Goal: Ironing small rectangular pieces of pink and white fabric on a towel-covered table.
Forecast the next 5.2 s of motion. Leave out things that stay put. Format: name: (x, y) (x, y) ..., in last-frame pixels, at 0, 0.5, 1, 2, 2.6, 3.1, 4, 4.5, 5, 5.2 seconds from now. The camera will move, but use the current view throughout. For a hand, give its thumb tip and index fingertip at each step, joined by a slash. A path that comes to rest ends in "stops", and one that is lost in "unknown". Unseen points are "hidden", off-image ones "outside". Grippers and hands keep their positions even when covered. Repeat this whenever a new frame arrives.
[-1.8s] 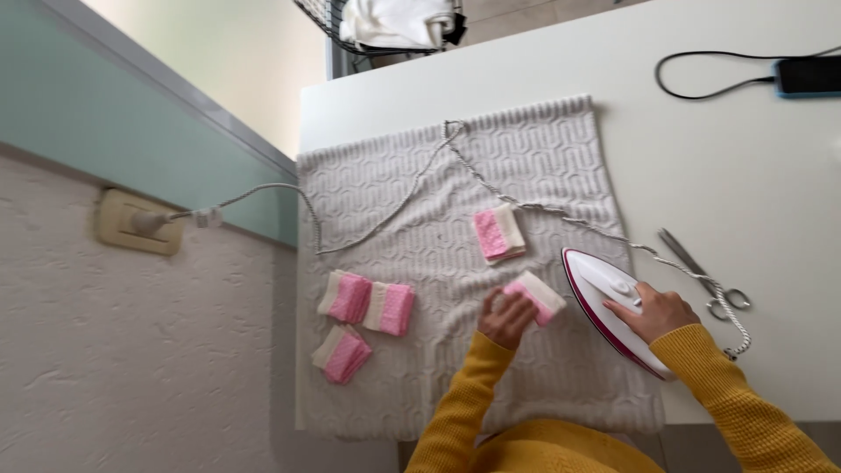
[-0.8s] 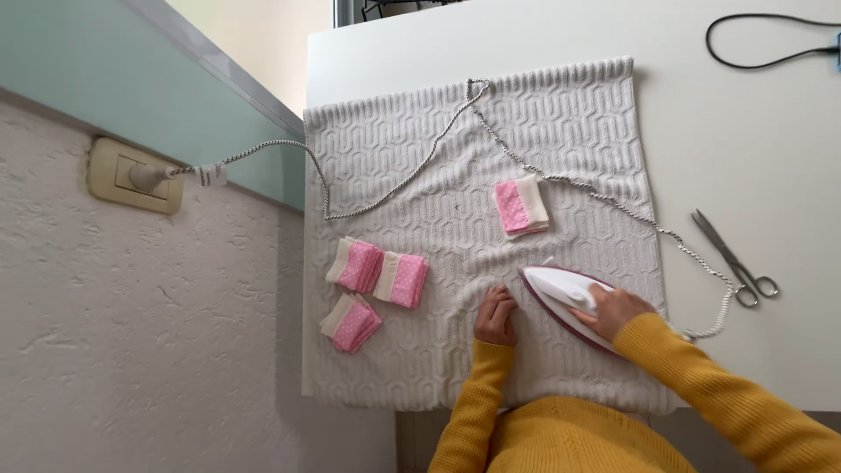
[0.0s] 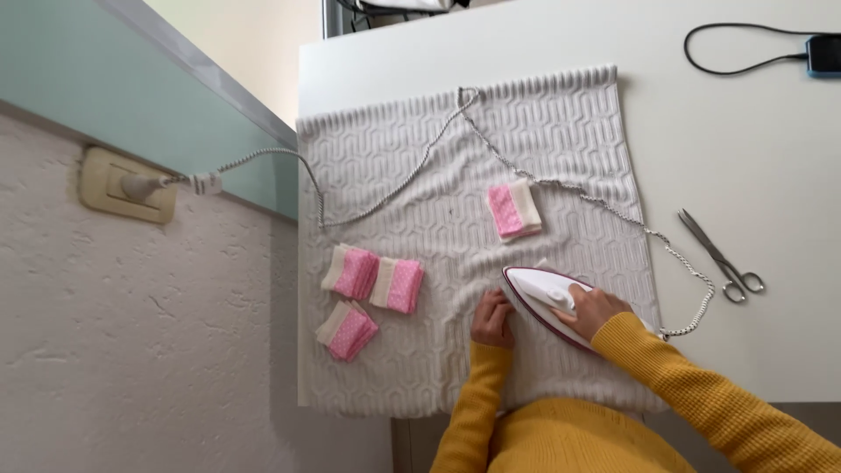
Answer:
white and magenta iron: (557, 304) (565, 315) (577, 309) (557, 299) (558, 300) (569, 295) (633, 292) (584, 305) (560, 299) (559, 296)
pink and white fabric piece: (537, 287) (537, 287) (537, 287) (537, 287) (537, 287) (537, 287) (541, 254) (541, 294) stops
left hand: (502, 309)/(509, 306) (500, 309)/(507, 307) (520, 315)/(519, 288) (503, 306)/(506, 290) (503, 308)/(505, 289) (515, 291)/(508, 283) (544, 278)/(546, 268) (539, 324)/(537, 316) (511, 324)/(518, 313) (512, 322)/(518, 314)
right hand: (558, 312)/(578, 299) (561, 317)/(582, 307) (569, 305)/(588, 292) (557, 304)/(578, 294) (556, 309)/(576, 294) (568, 296)/(586, 283) (634, 289)/(659, 282) (576, 308)/(600, 298) (557, 303)/(580, 293) (556, 303)/(578, 294)

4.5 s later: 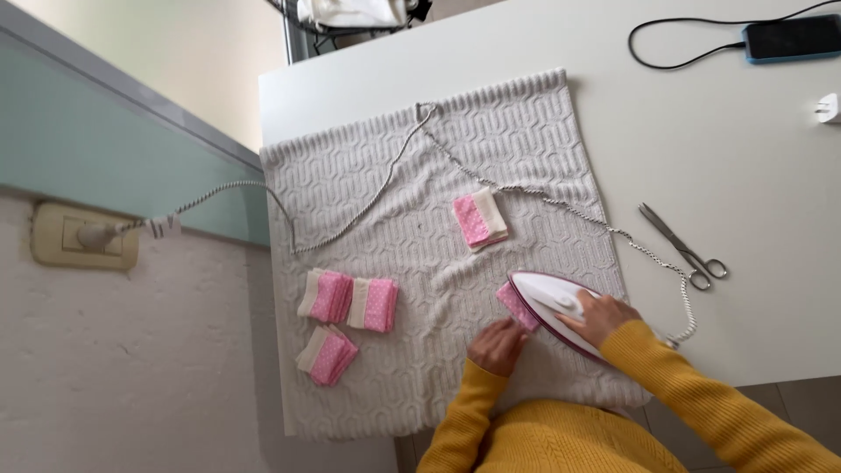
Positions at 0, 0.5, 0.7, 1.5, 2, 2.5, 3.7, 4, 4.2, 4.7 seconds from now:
white and magenta iron: (565, 311) (541, 308) (540, 305) (550, 319) (562, 318) (550, 304) (593, 286) (596, 290) (594, 290) (605, 290)
pink and white fabric piece: (520, 302) (520, 302) (520, 302) (520, 302) (520, 302) (520, 302) (528, 295) (506, 264) (490, 226) (487, 223)
left hand: (522, 335)/(520, 327) (495, 339)/(500, 327) (496, 337)/(501, 327) (497, 337)/(503, 327) (493, 335)/(500, 326) (494, 334)/(500, 325) (506, 290)/(498, 286) (488, 255)/(490, 254) (472, 213)/(477, 211) (414, 289)/(406, 278)
right hand: (558, 315)/(581, 301) (538, 312)/(560, 300) (537, 312)/(558, 300) (547, 323)/(567, 310) (558, 315)/(577, 302) (546, 306)/(568, 296) (589, 282)/(614, 278) (590, 284)/(613, 274) (589, 286)/(611, 276) (597, 281)/(621, 270)

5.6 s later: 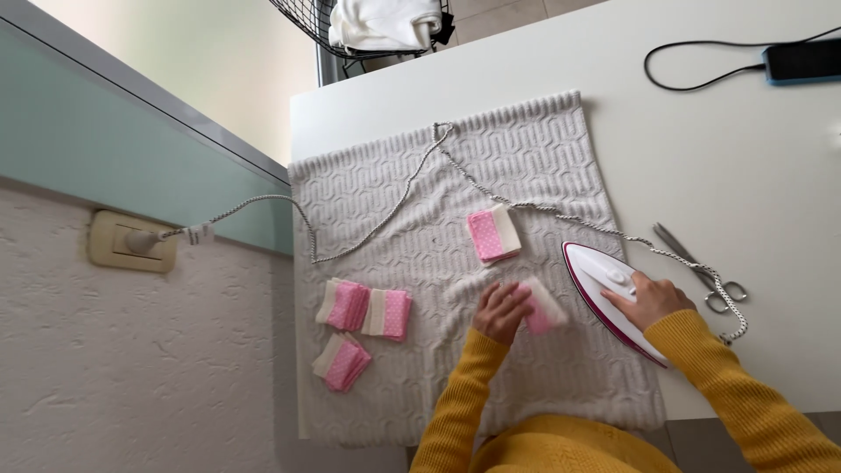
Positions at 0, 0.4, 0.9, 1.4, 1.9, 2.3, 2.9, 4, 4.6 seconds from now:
white and magenta iron: (612, 296) (551, 329) (534, 326) (538, 339) (535, 332) (546, 343) (558, 329) (536, 328) (546, 332)
pink and white fabric piece: (539, 305) (514, 300) (514, 300) (514, 300) (514, 300) (514, 300) (514, 300) hidden hidden
left hand: (517, 306)/(524, 302) (491, 327)/(501, 311) (480, 327)/(474, 304) (490, 327)/(470, 300) (492, 330)/(472, 302) (493, 330)/(473, 302) (495, 334)/(495, 303) (495, 330)/(480, 301) (496, 330)/(480, 301)
right hand: (604, 293)/(634, 283) (549, 335)/(570, 324) (530, 328)/(553, 324) (534, 338)/(555, 327) (533, 331)/(557, 323) (542, 340)/(562, 330) (553, 325)/(574, 319) (532, 324)/(555, 316) (541, 328)/(562, 320)

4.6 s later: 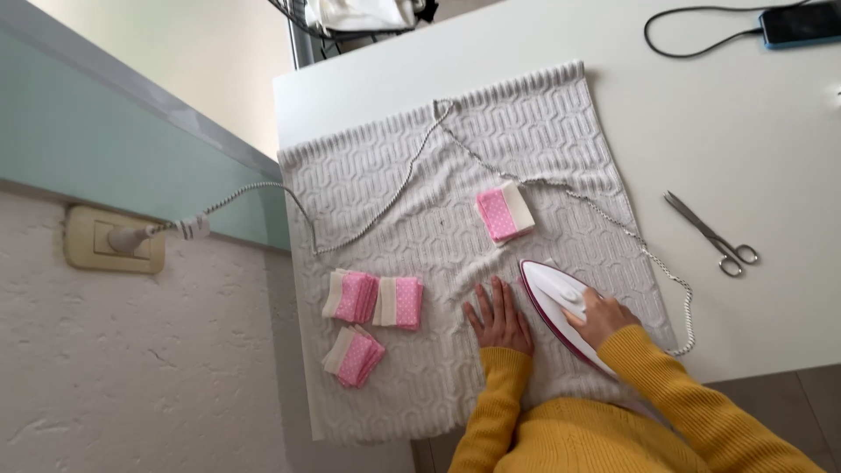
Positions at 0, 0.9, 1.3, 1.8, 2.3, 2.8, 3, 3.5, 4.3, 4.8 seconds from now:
white and magenta iron: (566, 310) (617, 301) (629, 290) (607, 298) (569, 302) (566, 306) (558, 298) (560, 303) (573, 296) (566, 309)
left hand: (518, 311)/(499, 283) (532, 284)/(514, 277) (532, 271)/(521, 264) (565, 336)/(572, 328) (520, 326)/(520, 317) (512, 327)/(518, 323) (511, 327)/(518, 321) (513, 325)/(518, 321) (512, 326)/(518, 322) (499, 322)/(503, 306)
right hand: (562, 307)/(582, 297) (615, 299)/(638, 291) (626, 289)/(650, 281) (604, 305)/(624, 289) (566, 307)/(581, 287) (565, 313)/(576, 294) (561, 309)/(575, 289) (565, 315)/(578, 300) (576, 301)/(594, 285) (566, 316)/(578, 296)

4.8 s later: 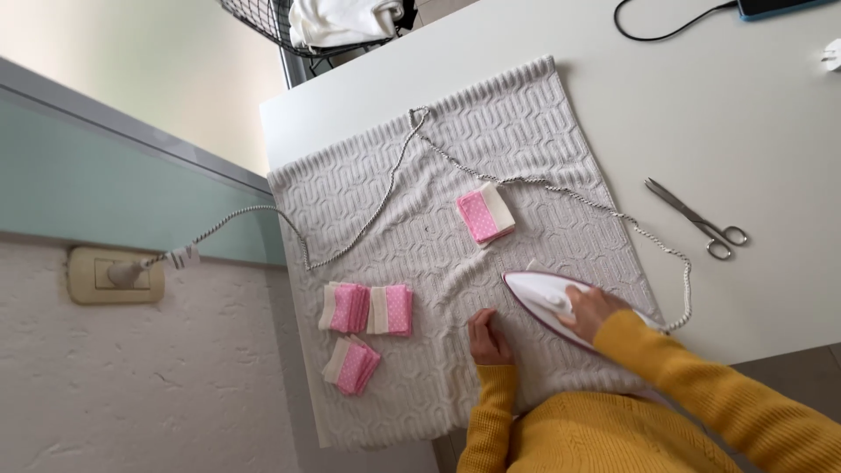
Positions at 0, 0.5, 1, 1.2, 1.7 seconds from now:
white and magenta iron: (559, 306) (584, 285) (598, 264) (597, 262) (589, 269)
pink and white fabric piece: (535, 296) (535, 296) (538, 287) (535, 283) (483, 217)
left hand: (491, 324)/(494, 308) (521, 289)/(509, 288) (514, 285)/(507, 285) (506, 276)/(505, 270) (456, 198)/(466, 197)
right hand: (558, 314)/(569, 293) (588, 288)/(599, 273) (595, 262)/(615, 249) (593, 260)/(615, 248) (588, 267)/(610, 255)

